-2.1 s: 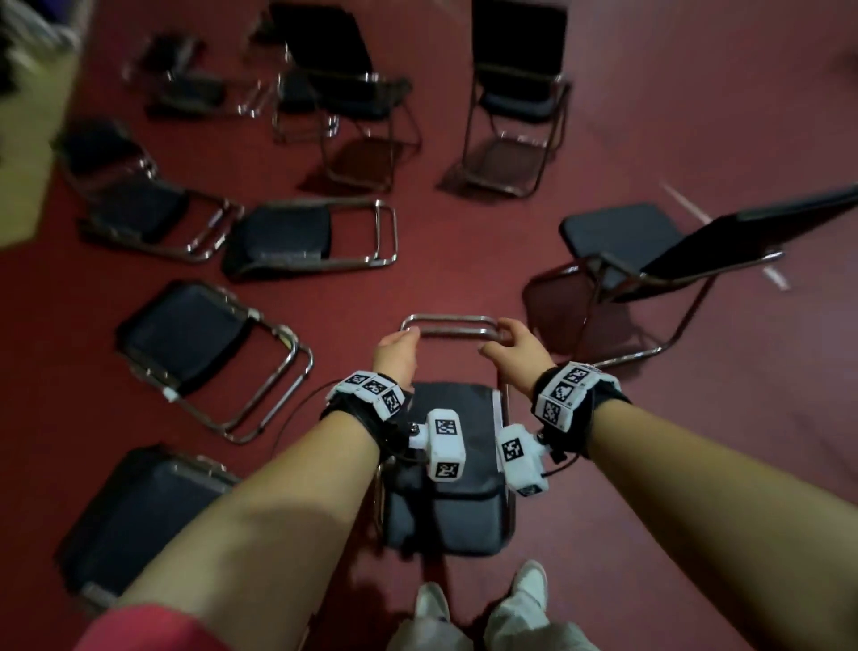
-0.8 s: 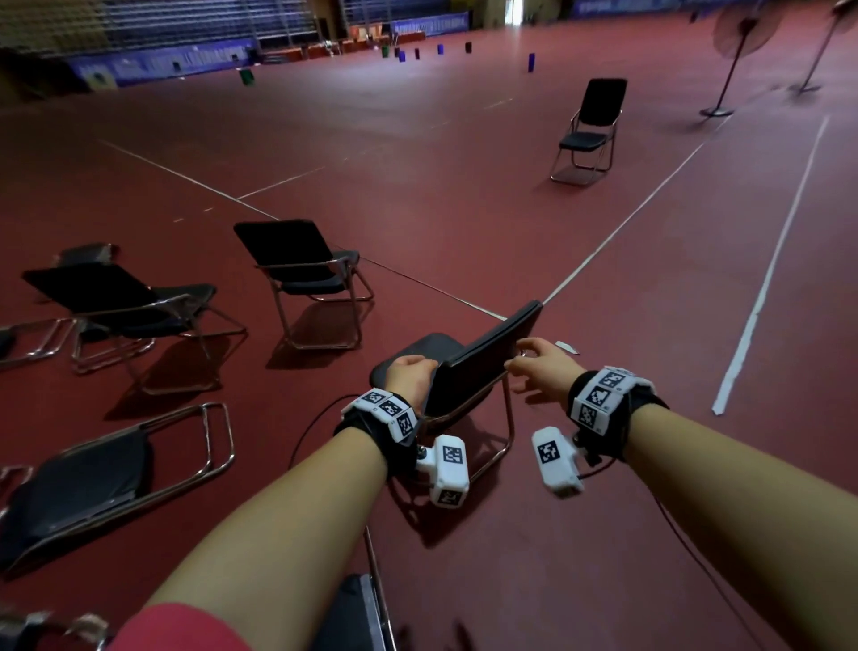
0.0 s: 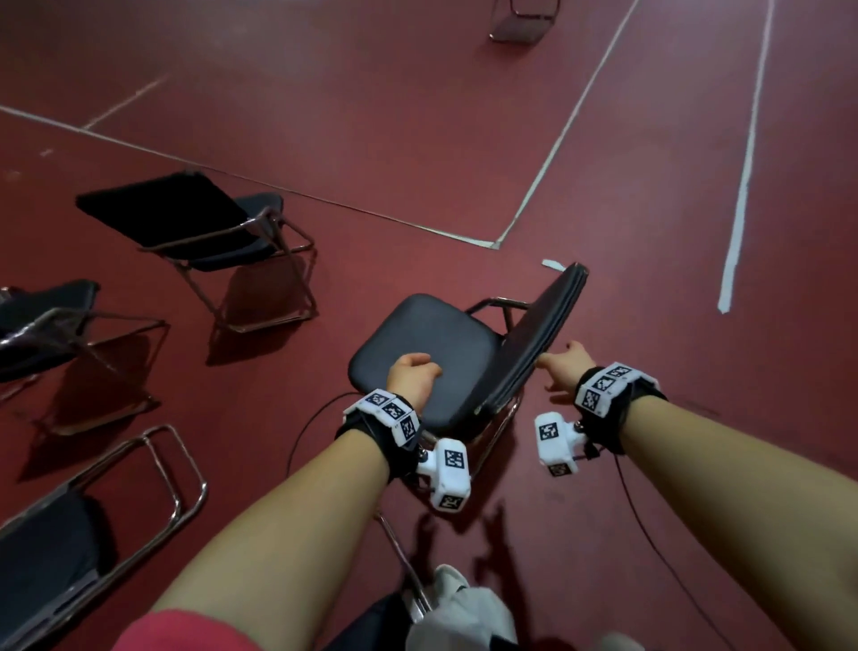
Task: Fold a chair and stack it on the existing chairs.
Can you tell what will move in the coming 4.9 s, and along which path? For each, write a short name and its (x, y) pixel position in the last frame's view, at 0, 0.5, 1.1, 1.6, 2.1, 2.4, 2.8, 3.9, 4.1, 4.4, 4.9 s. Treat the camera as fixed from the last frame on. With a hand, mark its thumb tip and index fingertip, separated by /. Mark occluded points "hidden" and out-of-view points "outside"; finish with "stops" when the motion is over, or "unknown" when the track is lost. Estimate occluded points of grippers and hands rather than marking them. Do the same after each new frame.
black folding chair with chrome frame: (469, 362) (477, 361) (454, 340) (447, 341) (433, 355) (432, 353) (431, 354) (448, 383) (448, 381) (444, 378) (431, 362)
left hand: (439, 371)/(433, 361) (481, 355)/(483, 348) (444, 319)/(435, 309) (387, 295)/(386, 285) (352, 288)/(347, 282) (351, 290)/(344, 284) (341, 289)/(336, 286) (333, 319)/(330, 321) (331, 320)/(328, 322) (324, 339)/(324, 347) (333, 384)/(338, 388)
right hand: (533, 359)/(555, 347) (529, 346)/(528, 353) (460, 304)/(467, 322) (419, 290)/(431, 281) (408, 296)/(425, 294) (411, 313)/(427, 312) (407, 310)/(425, 311) (360, 369)/(380, 373) (361, 377)/(378, 377) (363, 397)/(367, 393) (402, 425)/(414, 439)

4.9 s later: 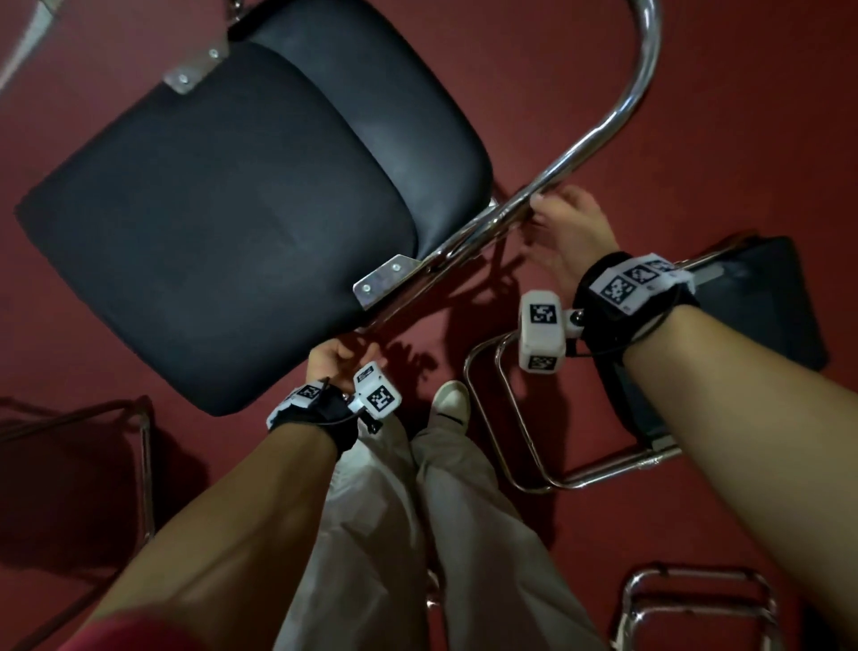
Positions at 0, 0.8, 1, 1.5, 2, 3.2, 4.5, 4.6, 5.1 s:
black folding chair with chrome frame: (315, 188) (285, 184) (271, 185) (266, 194) (308, 67) outside outside outside outside
left hand: (357, 360)/(364, 351) (296, 346)/(301, 327) (265, 351)/(280, 321) (261, 351)/(273, 325) (267, 270)/(269, 255) (358, 56)/(274, 79) (567, 20)/(496, 29) (594, 49)/(531, 48) (769, 32)/(685, 32)
right hand: (526, 201)/(539, 194) (502, 182)/(507, 182) (486, 176)/(489, 191) (488, 218)/(493, 207) (572, 199)/(572, 200) (653, 105)/(652, 125) outside outside outside

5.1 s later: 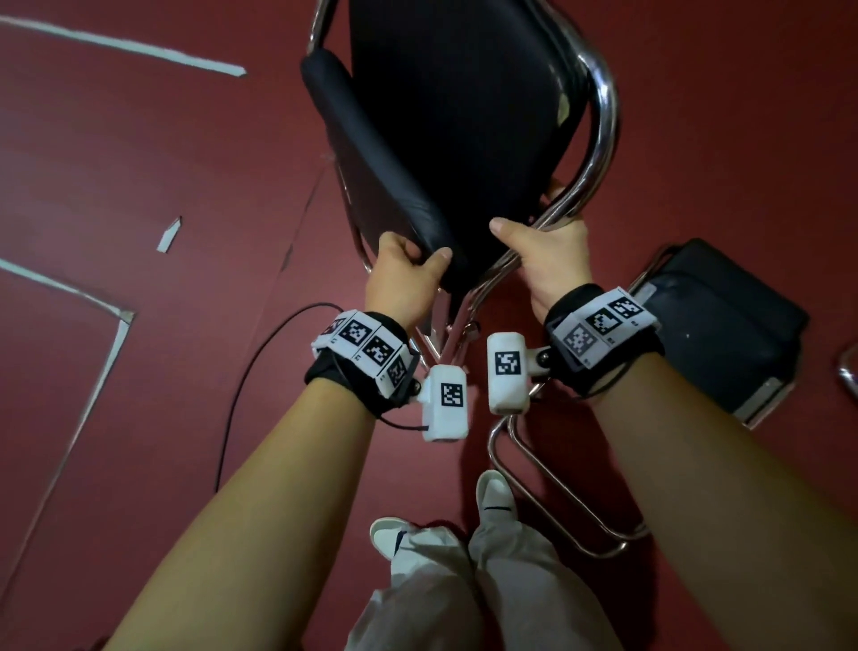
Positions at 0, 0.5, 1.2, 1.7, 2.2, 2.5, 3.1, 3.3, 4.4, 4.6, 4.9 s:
black folding chair with chrome frame: (436, 168) (493, 139) (554, 124) (562, 156) (536, 193) (517, 197) (506, 214) (503, 217) (509, 250) stops
left hand: (452, 242)/(419, 255) (523, 181)/(474, 123) (615, 110)/(609, 70) (656, 102)/(647, 88) (629, 142)/(617, 133) (609, 153)/(595, 143) (611, 199)/(599, 190) (608, 205)/(601, 197) outside outside outside
right hand: (488, 223)/(501, 219) (576, 170)/(585, 139) (650, 97)/(651, 93) (674, 105)/(659, 113) (642, 151)/(642, 150) (621, 159)/(619, 158) (614, 207)/(618, 203) (610, 217)/(607, 222) outside/(547, 9) outside (56, 49)/(55, 54)

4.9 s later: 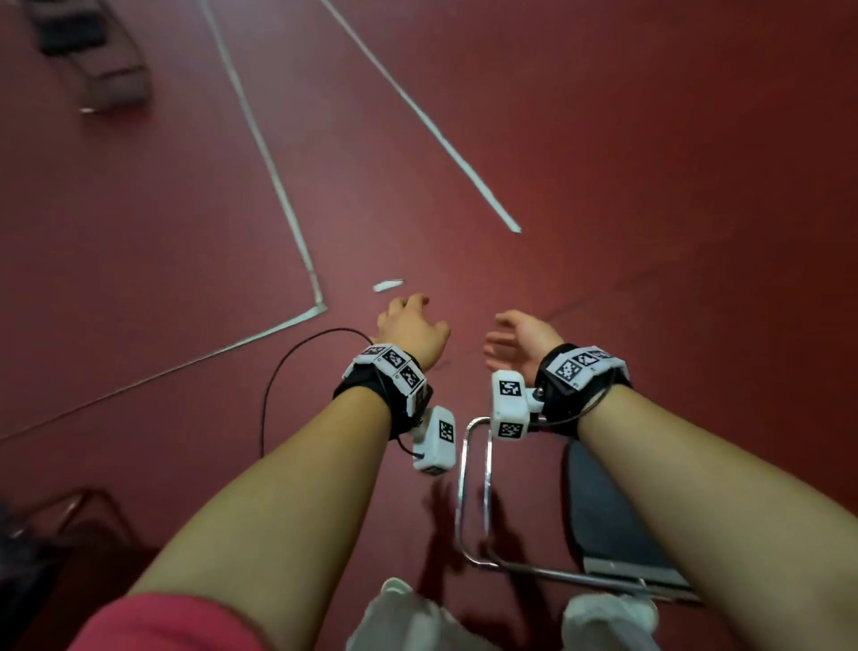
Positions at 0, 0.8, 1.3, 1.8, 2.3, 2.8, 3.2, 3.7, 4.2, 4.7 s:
black folding chair with chrome frame: (40, 557) (40, 557) (40, 557) (40, 557) outside outside outside outside outside outside
left hand: (442, 322)/(428, 297) outside outside outside outside outside outside outside outside outside
right hand: (492, 320)/(491, 324) outside outside outside outside outside outside outside outside outside

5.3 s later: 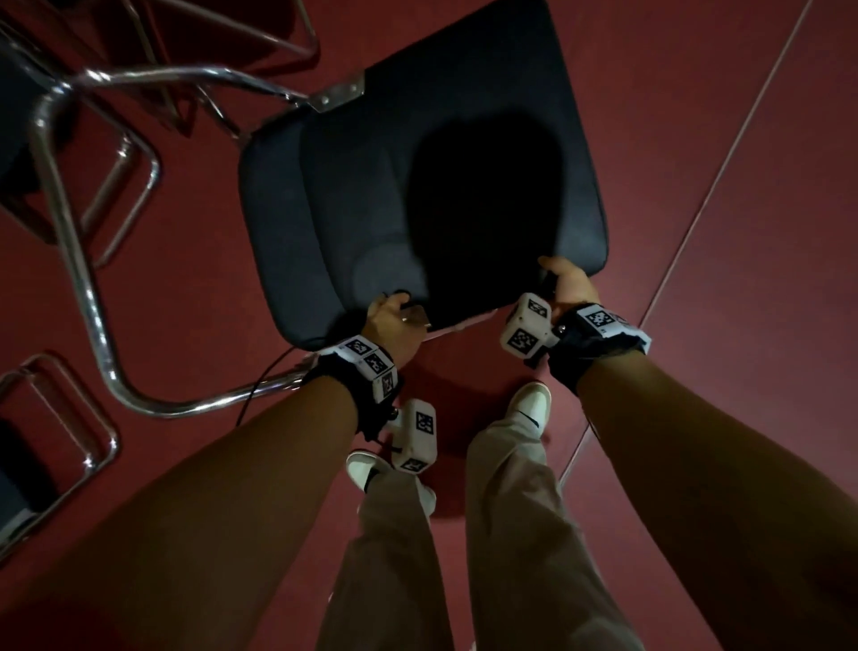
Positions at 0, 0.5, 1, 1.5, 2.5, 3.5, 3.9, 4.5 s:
black folding chair with chrome frame: (375, 208) (374, 204) (375, 211) (386, 201) (370, 222) (366, 199) (302, 140) (105, 107)
left hand: (421, 312)/(408, 295) (420, 310)/(412, 298) (301, 369)/(308, 356) (169, 426)/(178, 409) (188, 391)/(186, 376) (145, 374)/(139, 350) (64, 360)/(53, 332) outside
right hand: (535, 259)/(543, 276) (529, 262)/(518, 278) (427, 340)/(425, 353) (369, 343)/(379, 354) (437, 289)/(416, 297) (403, 284)/(413, 297) (324, 265)/(365, 265) (118, 198)/(200, 161)

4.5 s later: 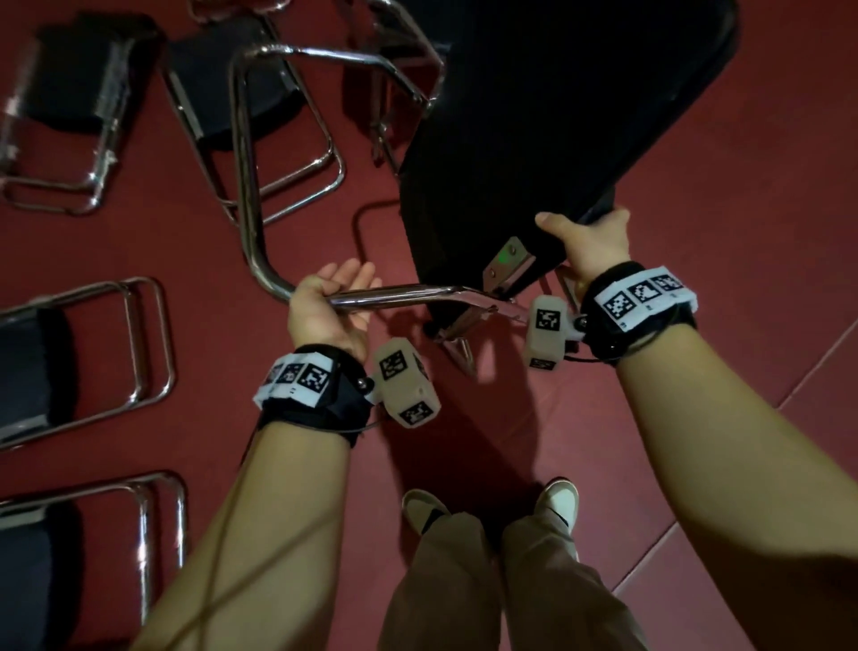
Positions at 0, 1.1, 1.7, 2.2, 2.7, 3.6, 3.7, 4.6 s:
black folding chair with chrome frame: (496, 148) (421, 146) (397, 135) (375, 129) (316, 154) (201, 287) (205, 306) (274, 396)
left hand: (341, 288)/(343, 266) (301, 257)/(306, 230) (293, 243)/(294, 214) (305, 198)/(301, 179) (279, 216)/(264, 209) (94, 328)/(105, 331) (92, 352)/(104, 355) (183, 525)/(188, 522)
right hand: (539, 213)/(587, 212) (450, 197)/(515, 166) (412, 202)/(484, 152) (408, 257)/(465, 156) (392, 261)/(434, 162) (321, 329)/(318, 283) (329, 331)/(316, 290) (303, 394)/(272, 380)

